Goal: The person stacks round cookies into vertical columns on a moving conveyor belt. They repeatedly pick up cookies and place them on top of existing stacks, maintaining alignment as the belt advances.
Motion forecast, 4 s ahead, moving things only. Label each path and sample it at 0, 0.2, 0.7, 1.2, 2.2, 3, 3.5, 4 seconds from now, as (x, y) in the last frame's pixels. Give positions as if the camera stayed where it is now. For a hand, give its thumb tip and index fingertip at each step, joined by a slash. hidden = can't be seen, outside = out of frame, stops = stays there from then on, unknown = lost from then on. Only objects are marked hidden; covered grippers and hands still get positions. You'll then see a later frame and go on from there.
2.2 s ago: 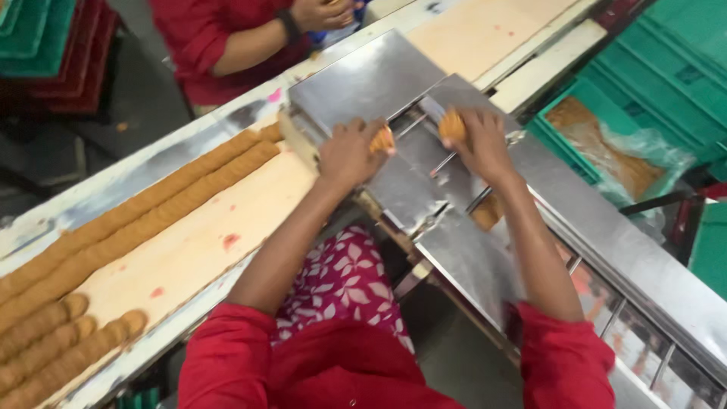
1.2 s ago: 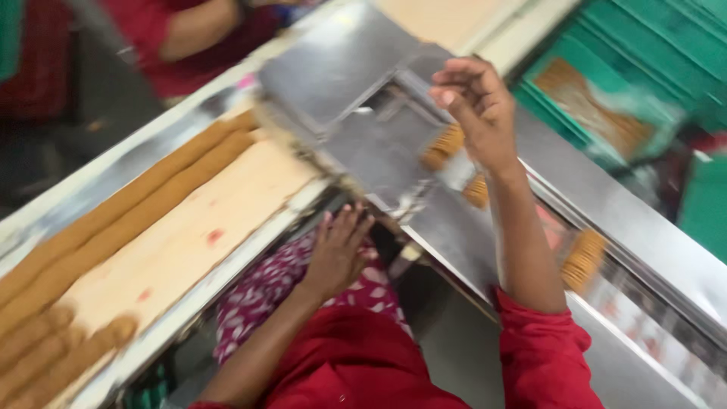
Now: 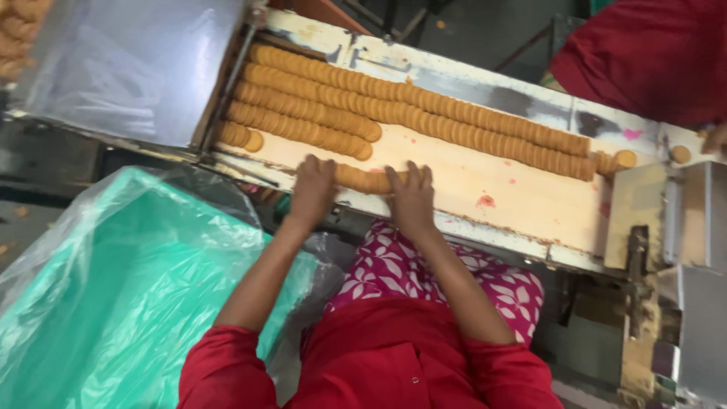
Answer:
stack of round cookies: (344, 176) (396, 187) (406, 173) (411, 173) outside hidden hidden hidden
stack of round cookies: (383, 183) (430, 191) (439, 180) (452, 182) outside hidden hidden hidden
left hand: (337, 188)/(332, 170) (391, 204)/(384, 177) (412, 195)/(417, 167) (410, 188)/(414, 161) outside (499, 196)/(526, 203) (386, 159)/(388, 155) (365, 168)/(365, 142)
right hand: (384, 199)/(389, 167) (426, 206)/(431, 179) (419, 196)/(429, 170) (439, 194)/(449, 167) outside (530, 237)/(525, 214) (404, 170)/(403, 154) (386, 175)/(387, 156)

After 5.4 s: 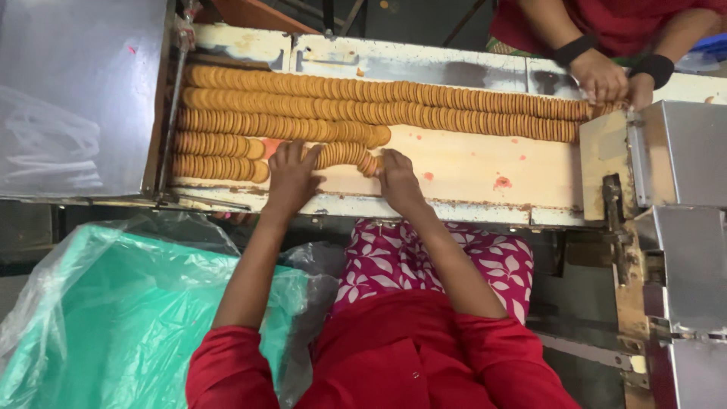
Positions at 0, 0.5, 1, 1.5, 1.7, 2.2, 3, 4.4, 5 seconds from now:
stack of round cookies: (324, 156) (326, 166) (361, 181) (386, 183) (482, 190) outside outside hidden hidden
stack of round cookies: (361, 158) (363, 167) (404, 178) (521, 154) outside outside hidden hidden hidden
stack of round cookies: hidden hidden hidden hidden hidden hidden hidden (366, 160) (377, 177)
stack of round cookies: hidden hidden hidden hidden hidden hidden hidden (410, 159) (413, 175)
left hand: (319, 180)/(318, 150) (328, 178)/(330, 153) (384, 196)/(376, 168) (382, 193)/(384, 167) (464, 200)/(469, 168) outside (563, 352)/(595, 322) (386, 176)/(385, 145) (396, 187)/(393, 158)
right hand: (380, 174)/(384, 150) (377, 175)/(370, 150) (385, 196)/(389, 167) (510, 175)/(520, 134) (705, 214)/outside outside outside (402, 179)/(407, 147) (398, 190)/(404, 163)

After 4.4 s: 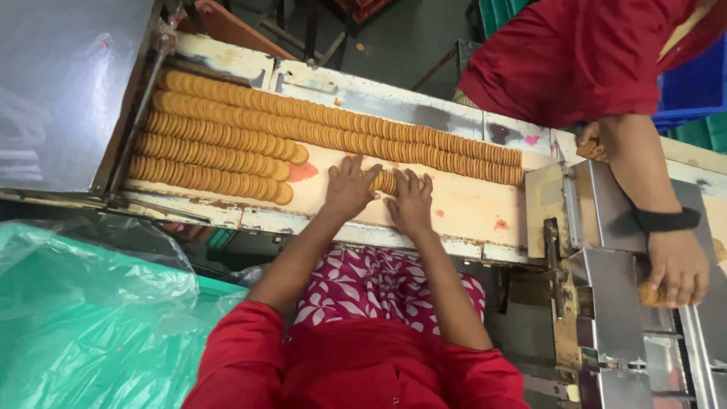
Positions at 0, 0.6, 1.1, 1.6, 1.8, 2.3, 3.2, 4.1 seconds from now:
stack of round cookies: (361, 178) (370, 195) (399, 190) (612, 269) (575, 285) (370, 304) (711, 301) outside
stack of round cookies: (400, 183) (402, 198) (717, 264) (703, 372) outside hidden hidden hidden
left hand: (375, 197)/(377, 167) (384, 208)/(384, 180) (394, 200)/(391, 176) (591, 242)/(601, 233) (545, 255)/(563, 246) (367, 293)/(376, 278) (659, 293)/(690, 262) (517, 336)/(544, 320)
right hand: (389, 201)/(398, 172) (385, 211)/(394, 186) (667, 272)/(710, 244) (703, 395)/(714, 346) (715, 348)/outside (347, 220)/(351, 193) (674, 299)/(710, 273) outside

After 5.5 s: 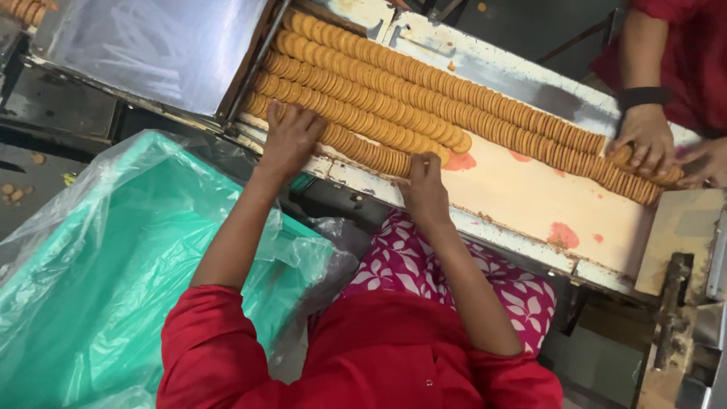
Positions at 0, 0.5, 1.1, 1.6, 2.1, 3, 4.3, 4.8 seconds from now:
stack of round cookies: (327, 133) (404, 163) (422, 190) (431, 199) (468, 226) outside hidden hidden
stack of round cookies: (384, 159) (435, 184) (457, 200) (483, 205) outside outside hidden hidden
stack of round cookies: hidden hidden hidden hidden hidden hidden (397, 152) (428, 175)
stack of round cookies: hidden hidden hidden hidden hidden hidden (439, 167) (454, 188)
left hand: (321, 146)/(326, 122) (404, 192)/(411, 158) (433, 209)/(443, 179) (434, 217)/(439, 187) (474, 241)/(478, 212) outside (373, 157)/(390, 142) (418, 190)/(433, 165)
right hand: (397, 184)/(414, 157) (443, 207)/(457, 178) (439, 215)/(450, 181) (466, 216)/(484, 187) outside outside (452, 194)/(458, 163) (459, 208)/(461, 176)

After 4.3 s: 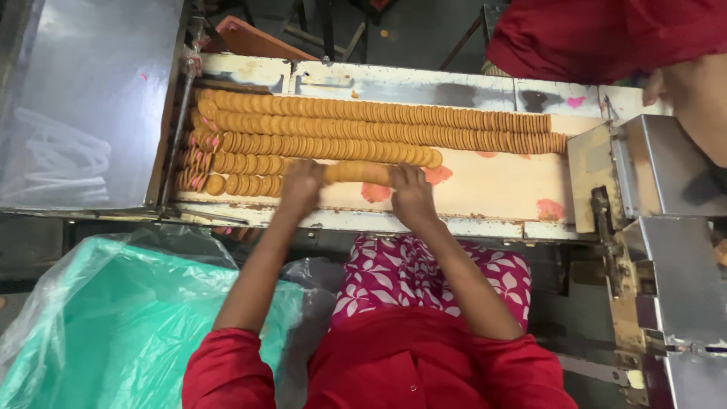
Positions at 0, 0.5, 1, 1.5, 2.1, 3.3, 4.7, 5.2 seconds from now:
stack of round cookies: (335, 173) (370, 184) (374, 188) (430, 187) outside hidden hidden hidden
stack of round cookies: (377, 174) (397, 188) (417, 193) (660, 213) outside hidden hidden hidden
stack of round cookies: hidden hidden hidden hidden hidden hidden (434, 176) (567, 213)
stack of round cookies: hidden hidden hidden hidden hidden (435, 157) (450, 177) outside
left hand: (316, 184)/(326, 166) (366, 201)/(370, 173) (386, 207)/(391, 180) (438, 202)/(441, 174) outside (400, 228)/(402, 202) (430, 190)/(434, 164) (515, 207)/(515, 176)
right hand: (397, 194)/(392, 164) (408, 204)/(400, 175) (393, 207)/(400, 181) (644, 238)/(669, 199) outside (482, 172)/(483, 161) (437, 190)/(442, 162) (721, 256)/outside

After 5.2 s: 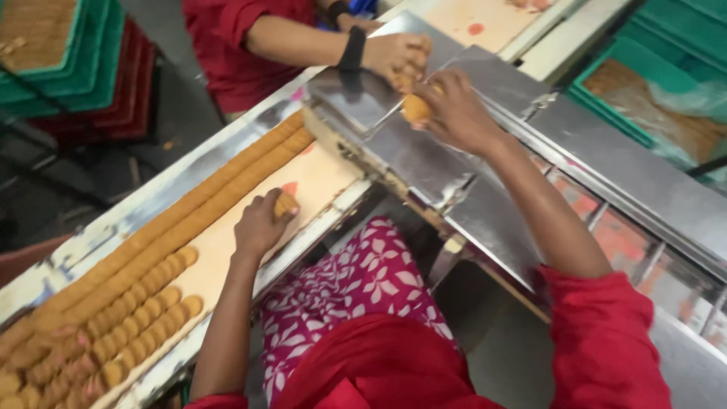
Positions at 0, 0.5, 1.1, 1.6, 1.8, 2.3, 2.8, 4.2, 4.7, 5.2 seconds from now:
stack of round cookies: (283, 204) (506, 113) (488, 156) hidden hidden hidden hidden hidden hidden hidden
stack of round cookies: (418, 107) (503, 161) (536, 188) hidden hidden hidden hidden hidden hidden hidden
stack of round cookies: (157, 333) (157, 333) (157, 333) (157, 333) (157, 333) (172, 319) (185, 318) (475, 115) (468, 162) hidden
stack of round cookies: (142, 318) (142, 318) (142, 318) (142, 318) (142, 318) (142, 318) (142, 318) (158, 267) (171, 281) (163, 287)
left hand: (298, 212)/(280, 191) (488, 129)/(467, 113) (414, 266)/(412, 227) (213, 362)/(200, 351) (140, 395)/(124, 386) (134, 353)/(112, 343) (162, 346)/(150, 328) (182, 275)/(167, 269) (196, 281)/(186, 273) (203, 292)/(183, 282)
right hand: (415, 130)/(414, 89) (507, 174)/(485, 144) (392, 178)/(378, 159) (205, 318)/(186, 290) (206, 307)/(186, 281) (184, 326)/(159, 310) (192, 325)/(172, 301) (474, 136)/(477, 111) (390, 169)/(387, 141) (207, 273)/(194, 255)

